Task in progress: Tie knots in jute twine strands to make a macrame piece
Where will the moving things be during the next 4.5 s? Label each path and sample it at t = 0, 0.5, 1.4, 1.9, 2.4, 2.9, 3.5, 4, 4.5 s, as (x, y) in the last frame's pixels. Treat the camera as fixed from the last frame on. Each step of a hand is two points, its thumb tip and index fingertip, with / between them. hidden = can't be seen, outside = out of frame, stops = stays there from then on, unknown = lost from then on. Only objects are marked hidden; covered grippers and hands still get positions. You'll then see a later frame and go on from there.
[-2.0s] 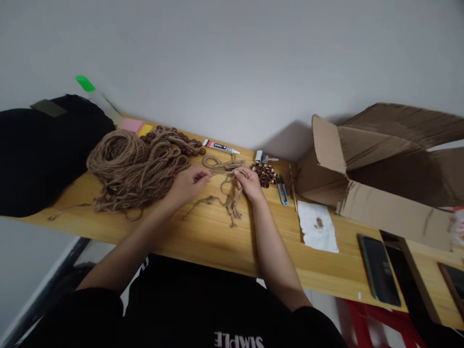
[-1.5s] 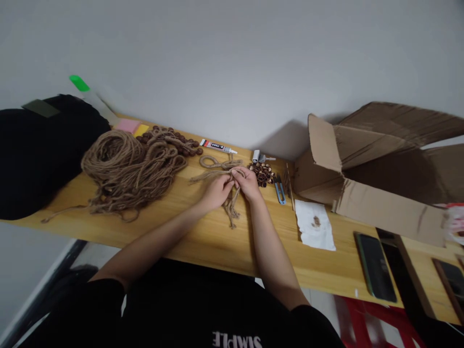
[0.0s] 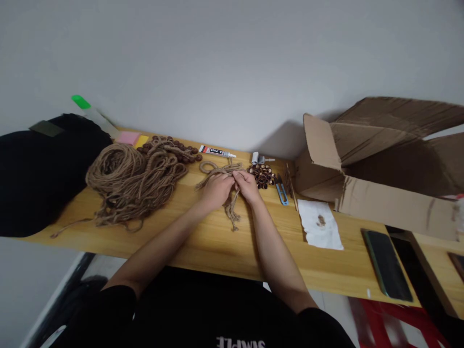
left hand: (231, 182)/(233, 186) (231, 182)/(233, 185) (228, 176)/(228, 178) (227, 174)/(228, 176) (228, 174)/(229, 176) (228, 174)/(228, 174) (226, 185)/(231, 185) (228, 191)/(234, 181) (230, 195)/(230, 188)

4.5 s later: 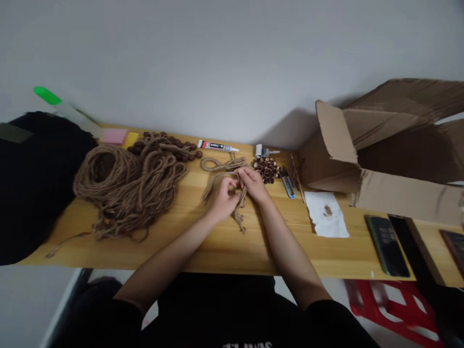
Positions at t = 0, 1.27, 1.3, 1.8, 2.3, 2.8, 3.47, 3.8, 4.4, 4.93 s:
left hand: (237, 193)/(236, 186) (213, 175)/(209, 173) (212, 174)/(207, 173) (213, 175)/(211, 173) (228, 193)/(228, 186) (236, 191)/(234, 193) (234, 167)/(228, 173) (232, 170)/(228, 177) (234, 173)/(227, 178) (243, 174)/(245, 172)
right hand: (237, 169)/(236, 177) (235, 169)/(236, 176) (235, 169)/(236, 176) (236, 170)/(237, 178) (236, 170)/(237, 179) (237, 169)/(236, 177) (238, 171)/(236, 178) (238, 173)/(238, 180) (237, 176)/(237, 182) (246, 175)/(241, 179)

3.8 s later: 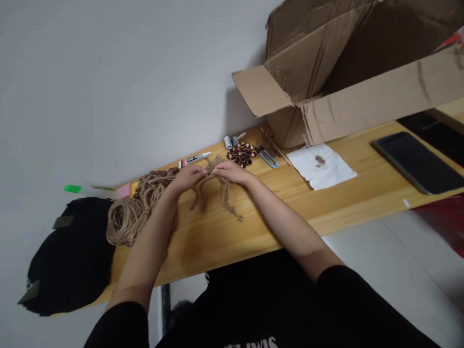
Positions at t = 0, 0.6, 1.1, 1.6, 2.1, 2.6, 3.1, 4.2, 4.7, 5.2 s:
left hand: (206, 173)/(206, 180) (211, 173)/(206, 181) (214, 171)/(217, 169) (218, 174)/(217, 175) (217, 174)/(218, 181) (218, 172)/(222, 177) (218, 168)/(219, 178) (204, 170)/(206, 170) (216, 174)/(219, 178) (216, 177)/(218, 181)
right hand: (210, 172)/(216, 178) (212, 175)/(216, 179) (214, 171)/(216, 176) (214, 168)/(217, 175) (214, 166)/(219, 174) (211, 164)/(217, 172) (210, 162)/(217, 170) (209, 165)/(215, 172) (209, 166)/(212, 171) (212, 169)/(212, 172)

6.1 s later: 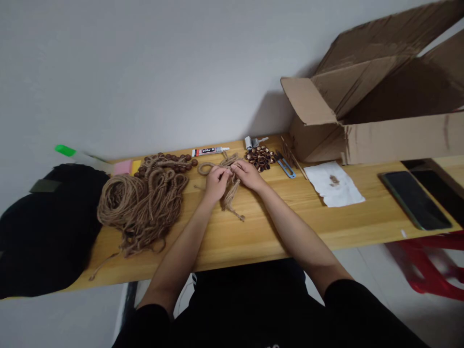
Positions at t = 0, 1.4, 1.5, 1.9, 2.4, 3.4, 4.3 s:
left hand: (228, 171)/(231, 175) (197, 184)/(196, 183) (195, 184)/(195, 183) (229, 173)/(230, 172) (229, 177)/(230, 173) (242, 188)/(235, 181) (238, 183)/(237, 188)

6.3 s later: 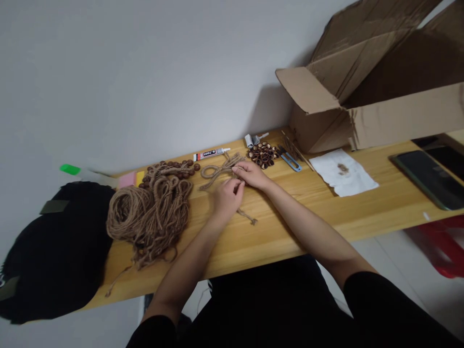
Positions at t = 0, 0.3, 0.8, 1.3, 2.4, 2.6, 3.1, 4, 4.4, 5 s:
left hand: (242, 183)/(242, 186) (242, 184)/(243, 188) (243, 183)/(244, 189) (244, 185)/(245, 189) (225, 210)/(218, 216) (225, 215)/(218, 225) (221, 224)/(219, 232) (221, 193)/(223, 192) (229, 175)/(230, 170) (228, 176)/(230, 176)

